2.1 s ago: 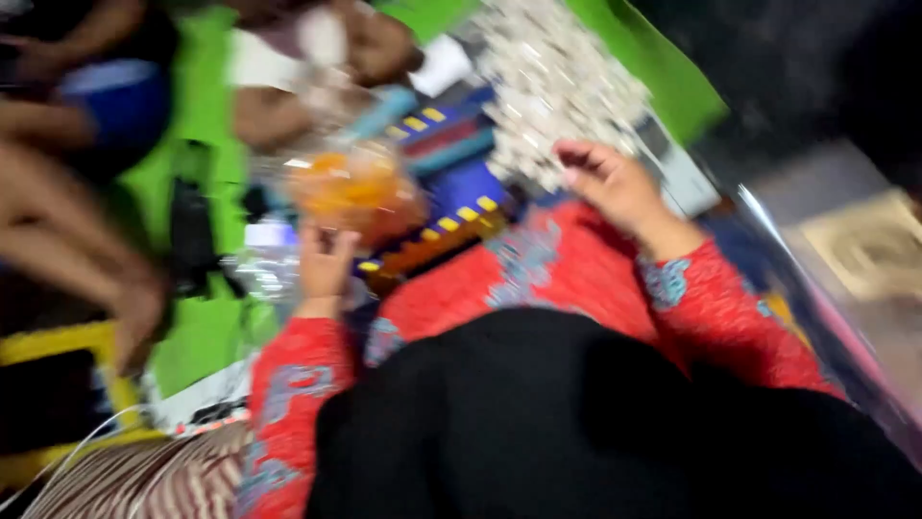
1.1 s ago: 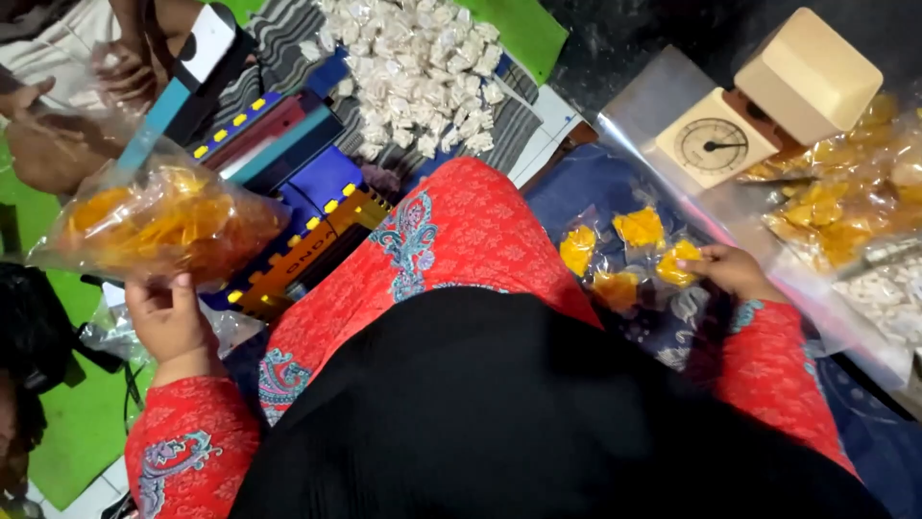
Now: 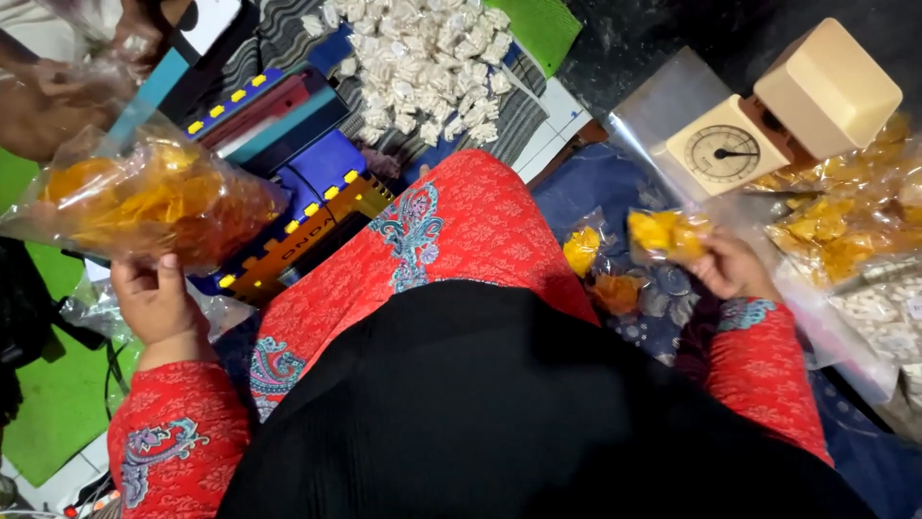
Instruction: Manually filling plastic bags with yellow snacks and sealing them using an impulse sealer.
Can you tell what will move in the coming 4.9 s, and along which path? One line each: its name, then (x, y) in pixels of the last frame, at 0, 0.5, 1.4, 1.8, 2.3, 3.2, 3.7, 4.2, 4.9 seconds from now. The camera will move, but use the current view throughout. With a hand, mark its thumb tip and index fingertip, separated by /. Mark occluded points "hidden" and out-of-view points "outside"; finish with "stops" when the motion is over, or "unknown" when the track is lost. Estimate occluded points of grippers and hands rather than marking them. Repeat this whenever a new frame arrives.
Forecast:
large clear bag of yellow snacks: (151, 202) (169, 193) (114, 223) (154, 200) stops
small yellow snack packet: (671, 236) (595, 217) (395, 166) (245, 320) (258, 306) (264, 298) (270, 300) (273, 307) (262, 269)
left hand: (169, 254)/(133, 237) (185, 229)/(156, 229) (219, 318)/(113, 292) (239, 328)/(179, 299) (197, 317)/(196, 288) (195, 321)/(216, 309) (183, 312)/(214, 298) (188, 310)/(206, 299) (197, 301)/(209, 286)
right hand: (698, 231)/(682, 230) (582, 226)/(604, 209) (416, 114)/(419, 83) (241, 278)/(232, 251) (272, 265)/(267, 249) (264, 245)/(271, 251) (265, 245)/(265, 255) (271, 252)/(275, 262) (289, 213)/(285, 220)

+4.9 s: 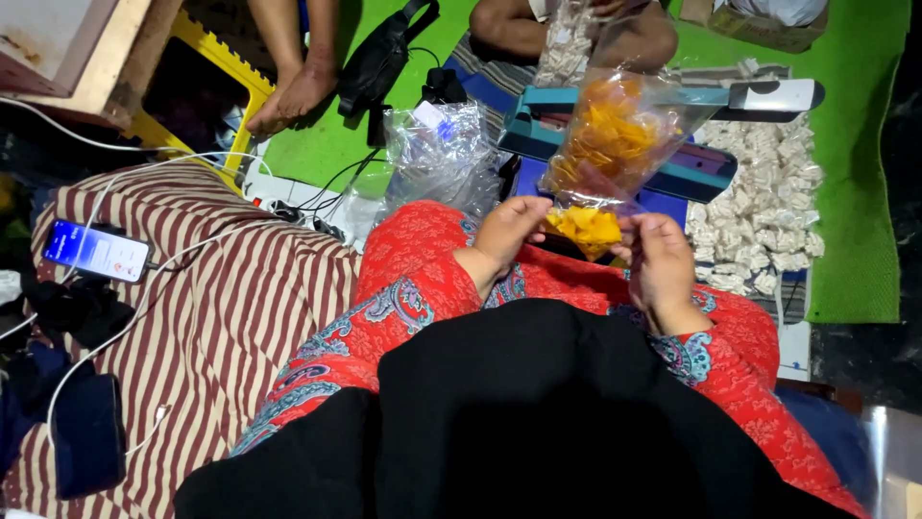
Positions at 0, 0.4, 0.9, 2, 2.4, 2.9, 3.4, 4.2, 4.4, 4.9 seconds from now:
large clear bag of yellow snacks: (615, 137) (615, 137) (615, 137) (615, 137) (602, 130) (609, 136) (603, 123) (612, 123) (613, 119) (601, 124)
small yellow snack packet: (585, 226) (582, 231) (577, 234) (612, 240) (800, 53) (677, 72) (630, 87) hidden hidden hidden
left hand: (544, 203)/(548, 202) (549, 211)/(555, 206) (533, 201)/(529, 189) (586, 238)/(588, 186) (594, 172)/(551, 106) (581, 176)/(564, 123) (579, 171)/(560, 122) (575, 167)/(561, 122) (575, 164)/(561, 122) (577, 183)/(561, 115)
right hand: (653, 220)/(641, 219) (627, 223)/(636, 194) (626, 224)/(620, 225) (629, 263)/(633, 220) (807, 80)/(873, 23) (708, 65)/(709, 49) (648, 90)/(637, 80) (673, 124)/(684, 83) (683, 113)/(687, 106) (637, 148)/(651, 95)

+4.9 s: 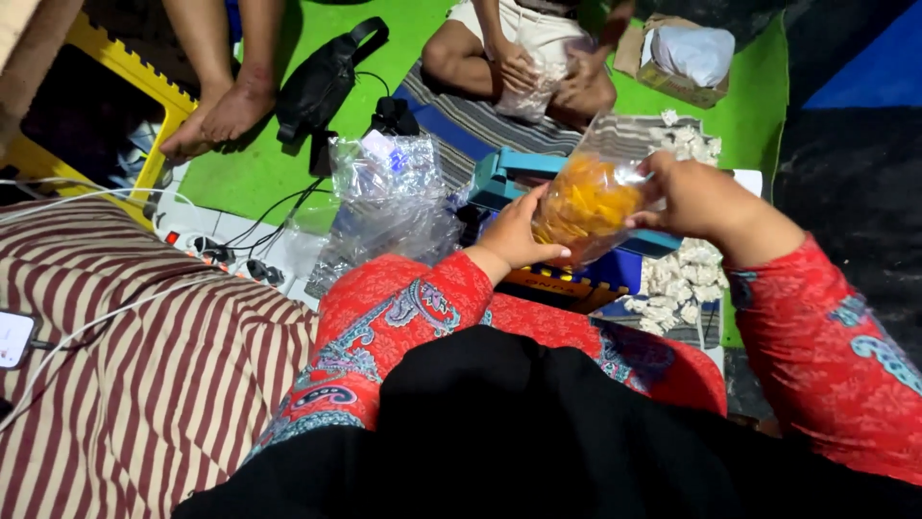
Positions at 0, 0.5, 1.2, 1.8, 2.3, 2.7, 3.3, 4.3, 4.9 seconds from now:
large clear bag of yellow snacks: (591, 199) (597, 225) (590, 214) (569, 206) (588, 207) (597, 216) (600, 217) (594, 229) (583, 238)
small yellow snack packet: hidden hidden outside outside (826, 516) (796, 268) (644, 171) hidden hidden
left hand: (567, 254)/(549, 184) (552, 261)/(561, 200) (572, 261)/(572, 206) (540, 253)/(541, 238) (561, 251)/(553, 198) (545, 254)/(554, 199) (548, 252)/(552, 199) (557, 261)/(573, 192) (546, 261)/(576, 201)
right hand: (631, 231)/(641, 180) (635, 240)/(634, 245) outside outside outside/(839, 514) (813, 285)/(837, 260) (676, 182)/(671, 185) (643, 225)/(642, 218) (581, 257)/(601, 243)

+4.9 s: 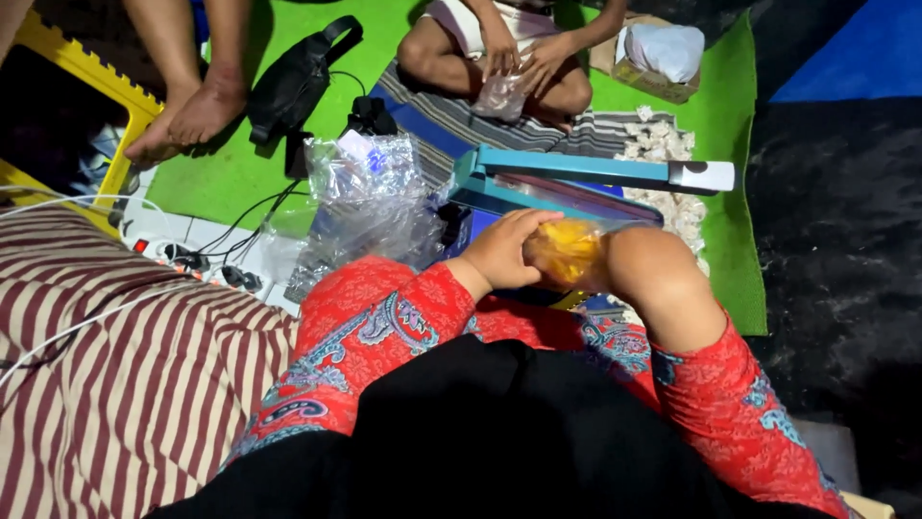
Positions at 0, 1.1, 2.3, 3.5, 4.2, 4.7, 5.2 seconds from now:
large clear bag of yellow snacks: (569, 251) (568, 243) (576, 228) (592, 219) (584, 217) (576, 218) (566, 219)
small yellow snack packet: (760, 517) (760, 517) (760, 517) (835, 340) (646, 179) (614, 194) hidden
left hand: (533, 274)/(560, 215) (558, 284)/(557, 208) (561, 270)/(559, 221) (571, 247)/(548, 177) (557, 250)/(551, 183) (559, 255)/(552, 177) (556, 259)/(555, 176)
right hand: (568, 273)/(587, 257) (589, 249)/(591, 236) outside (859, 372)/(890, 364) (683, 197)/(671, 168) (616, 203)/(608, 190) (575, 215)/(580, 202)

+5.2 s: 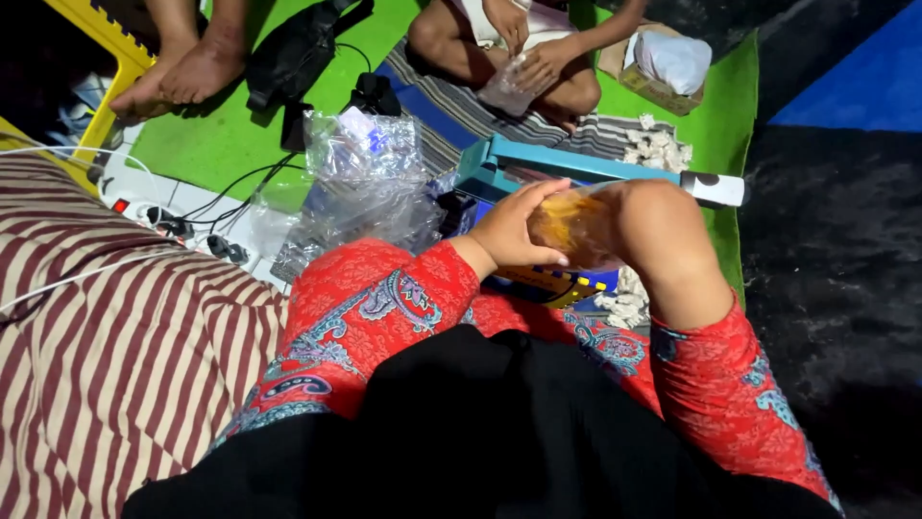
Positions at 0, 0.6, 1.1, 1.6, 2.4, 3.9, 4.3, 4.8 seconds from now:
large clear bag of yellow snacks: (579, 225) (566, 223) (572, 216) (550, 258) (540, 276) (591, 233) (588, 222) (568, 222)
left hand: (564, 264)/(571, 180) (563, 254)/(577, 183) (577, 234)/(573, 177) (551, 182)/(560, 144) (544, 258)/(530, 217) (568, 265)/(565, 181) (569, 247)/(563, 185) (559, 256)/(562, 178)
right hand: (590, 223)/(596, 209) (561, 242)/(571, 201) (577, 257)/(596, 189) (609, 232)/(622, 219) (669, 263)/(654, 272) (635, 203)/(626, 189) (620, 218)/(634, 200) (570, 215)/(566, 186)

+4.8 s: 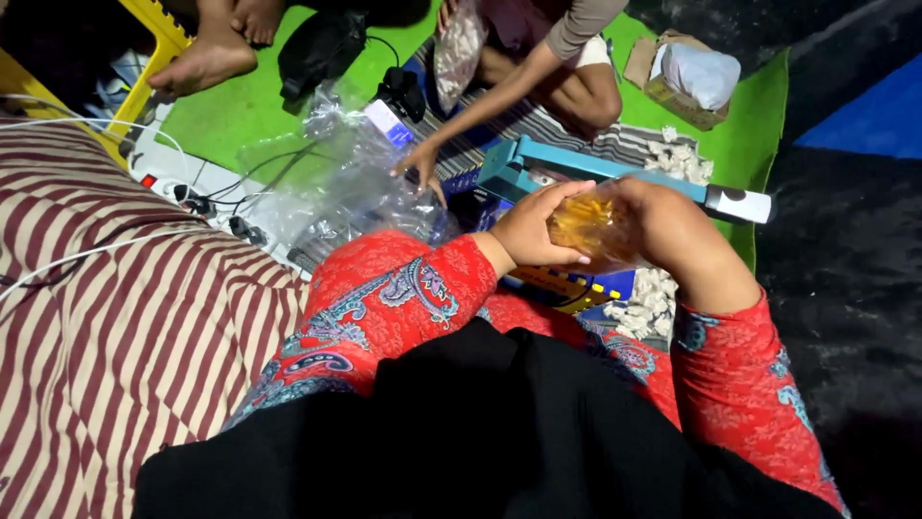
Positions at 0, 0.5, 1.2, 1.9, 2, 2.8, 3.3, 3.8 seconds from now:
large clear bag of yellow snacks: (596, 226) (591, 224) (614, 217) (616, 220) (617, 219) (607, 213) (589, 212) (585, 219)
left hand: (584, 260)/(594, 183) (584, 252)/(596, 182) (586, 242)/(591, 182) (585, 245)/(592, 187) (585, 246)/(588, 187) (583, 246)/(576, 166) (585, 251)/(575, 158) (583, 253)/(579, 167)
right hand: (601, 219)/(598, 190) (585, 254)/(592, 229) (739, 177)/(746, 172) (739, 339)/(751, 339) (734, 366)/(741, 367) (722, 324)/(742, 302) (606, 207)/(603, 179) (610, 217)/(602, 199)

